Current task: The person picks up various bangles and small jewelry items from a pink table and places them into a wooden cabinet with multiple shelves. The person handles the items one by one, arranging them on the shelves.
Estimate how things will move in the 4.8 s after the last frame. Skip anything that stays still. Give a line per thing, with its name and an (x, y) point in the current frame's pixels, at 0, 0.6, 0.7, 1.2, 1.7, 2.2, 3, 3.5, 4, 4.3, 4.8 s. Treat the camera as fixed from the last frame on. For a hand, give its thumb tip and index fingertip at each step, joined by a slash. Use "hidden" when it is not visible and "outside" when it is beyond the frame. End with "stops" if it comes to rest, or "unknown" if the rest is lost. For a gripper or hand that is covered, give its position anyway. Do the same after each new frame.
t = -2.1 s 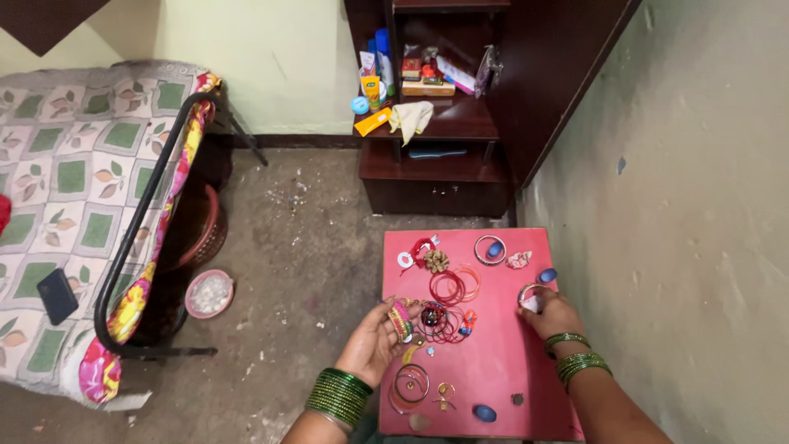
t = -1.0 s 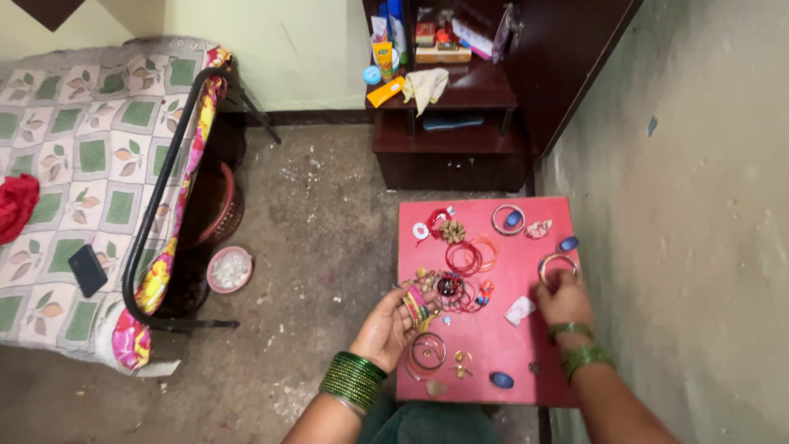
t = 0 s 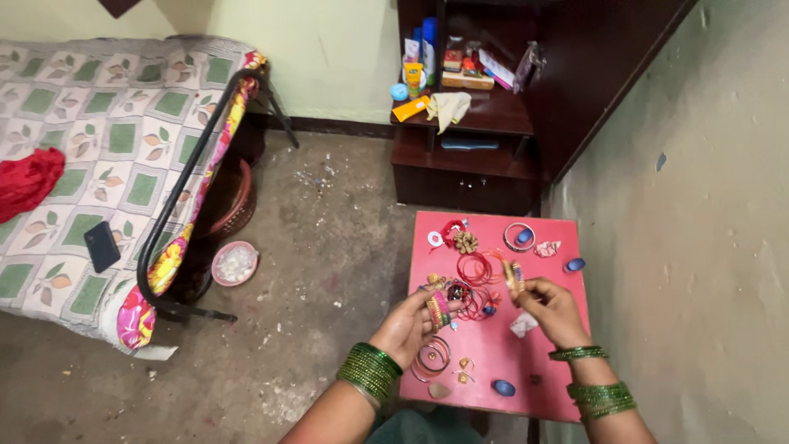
stack of multicolored bangles: (438, 310) (443, 301) (441, 296) (423, 293) (418, 297) (418, 292) (377, 284) (342, 274) (343, 262) (363, 245) (388, 241)
gold and blue bangles: (514, 279) (462, 287) (459, 285) (439, 282) (429, 289) (434, 287) (392, 280) hidden hidden hidden hidden
left hand: (428, 289)/(444, 290) (430, 282)/(447, 289) (427, 281)/(448, 290) (405, 278)/(429, 281) (399, 277)/(424, 277) (398, 265)/(423, 278) (364, 269)/(378, 275) (346, 278)/(355, 275) (347, 266)/(360, 261) (369, 251)/(380, 250) (396, 246)/(403, 247)
right hand: (519, 296)/(516, 291) (466, 310)/(465, 305) (464, 308)/(463, 300) (450, 301)/(448, 287) (441, 307)/(441, 288) (428, 331)/(434, 246) (364, 309)/(372, 249) (326, 303)/(350, 232) (331, 292)/(345, 222) (343, 275)/(354, 217) (372, 268)/(381, 215)

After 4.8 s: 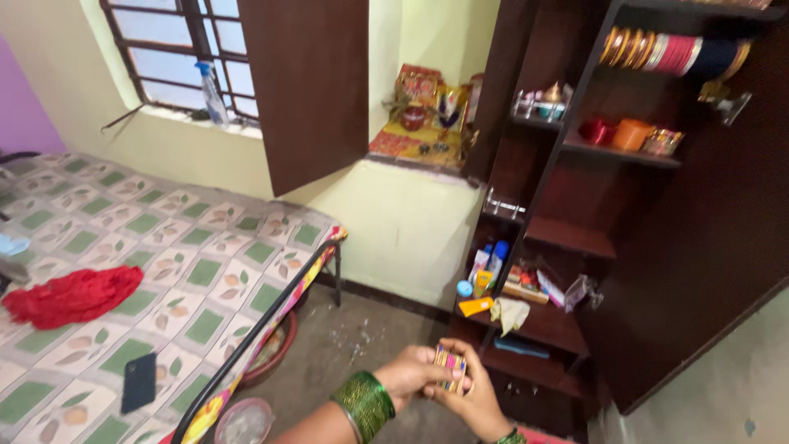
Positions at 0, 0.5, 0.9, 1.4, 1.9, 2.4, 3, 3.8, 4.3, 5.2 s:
stack of multicolored bangles: (450, 369) (447, 355) (454, 339) (467, 345) (499, 339) (551, 345) (595, 298) (741, 158) outside outside
left hand: (460, 373)/(463, 377) (451, 363)/(459, 365) (459, 350)/(464, 353) (474, 358)/(476, 354) (503, 357)/(502, 353) (513, 339)/(512, 328) (527, 328)/(537, 330) (579, 238)/(596, 231) (622, 123)/(623, 105) (628, 61)/(660, 14)
right hand: (430, 393)/(443, 345) (449, 357)/(444, 337) (436, 364)/(458, 313) (482, 334)/(483, 330) (504, 325)/(507, 318) (541, 339)/(550, 318) (601, 300)/(579, 272) (742, 154)/(716, 125) outside outside

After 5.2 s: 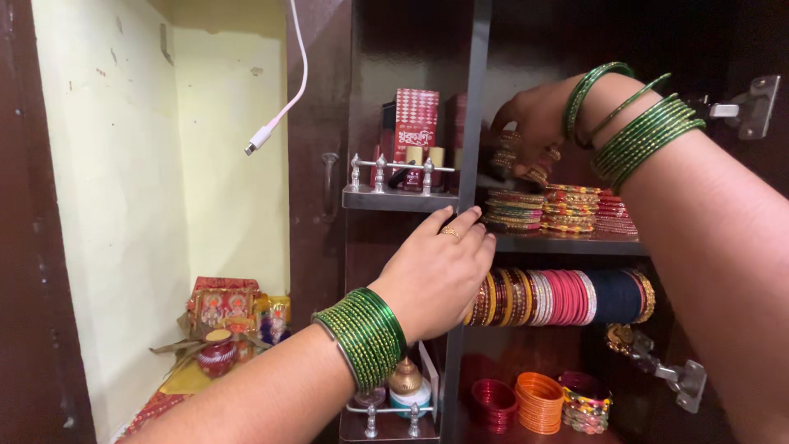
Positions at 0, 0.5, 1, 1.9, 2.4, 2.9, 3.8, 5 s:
stack of multicolored bangles: (520, 160) (516, 170) (511, 176) (515, 172) (516, 173) (516, 173) (518, 175) (683, 247)
left hand: (468, 286)/(485, 234) (473, 286)/(484, 235) (472, 284)/(482, 234) (469, 285)/(482, 232) (471, 285)/(483, 232) (471, 285)/(482, 233) (474, 284)/(485, 235) outside/(563, 394)
right hand: (526, 180)/(495, 139) (530, 178)/(495, 148) (522, 196)/(490, 158) (519, 195)/(516, 140) (512, 190)/(520, 140) (519, 181)/(524, 151) (532, 171)/(535, 163) outside/(595, 407)

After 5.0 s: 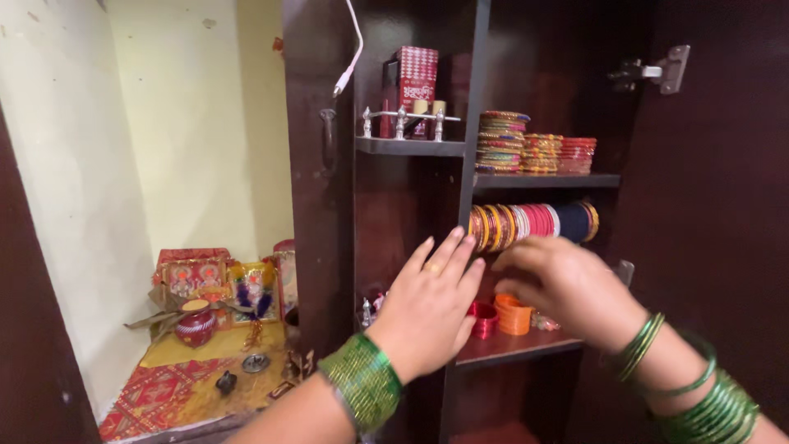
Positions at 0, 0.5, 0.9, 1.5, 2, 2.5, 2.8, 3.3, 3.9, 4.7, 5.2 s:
left hand: (471, 320)/(476, 257) outside outside outside outside outside outside outside outside outside outside
right hand: (502, 290)/(500, 264) outside outside outside outside outside outside outside outside outside outside

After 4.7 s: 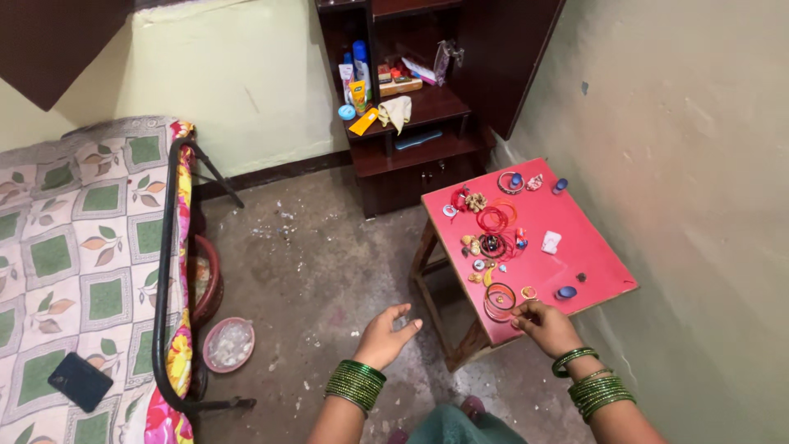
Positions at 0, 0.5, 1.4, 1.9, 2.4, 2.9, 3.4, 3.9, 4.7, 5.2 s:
bunch of thin red bangles: (492, 220) (492, 220) (476, 232) (476, 234) (481, 236) (483, 230) (460, 233) (438, 226) (420, 226) (425, 224)
left hand: (418, 323)/(406, 306) (423, 308)/(410, 292) (441, 299)/(423, 289) (436, 297)/(418, 287) (436, 303)/(417, 294) (443, 306)/(425, 296) (455, 247)/(452, 244) (436, 237)/(436, 234) (410, 228)/(413, 229) (407, 224)/(414, 226)
right hand: (516, 321)/(516, 315) (520, 305)/(518, 300) (484, 259)/(477, 256) (486, 268)/(478, 264) (487, 269)/(483, 267) (486, 251)/(483, 248) (458, 256)/(455, 249) (458, 233)/(454, 223) (440, 215)/(435, 210) (450, 210)/(445, 219)

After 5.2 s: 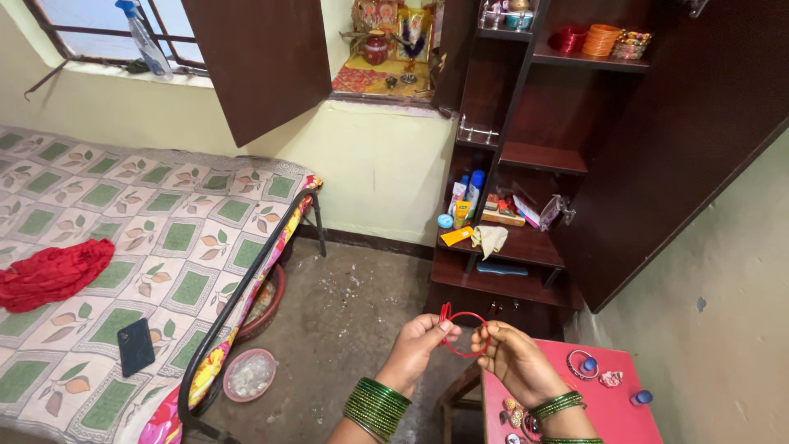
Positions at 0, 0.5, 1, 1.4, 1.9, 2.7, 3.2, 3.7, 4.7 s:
bunch of thin red bangles: (460, 331) (461, 326) (460, 318) (461, 321) (457, 319) (443, 316) (473, 329) (464, 338) (470, 343)
left hand: (446, 323)/(453, 327) (442, 322)/(447, 324) (453, 320)/(458, 323) (451, 315)/(456, 318) (444, 311)/(449, 314) (440, 316)/(449, 321) (451, 324)/(462, 329) (445, 328)/(450, 334) (452, 333)/(462, 342)
right hand: (494, 328)/(485, 334) (501, 322)/(492, 327) (494, 319)/(488, 314) (476, 318)/(479, 318) (481, 318)/(479, 321) (510, 323)/(506, 323) (482, 329)/(484, 328) (482, 336)/(478, 336) (501, 342)/(500, 349)

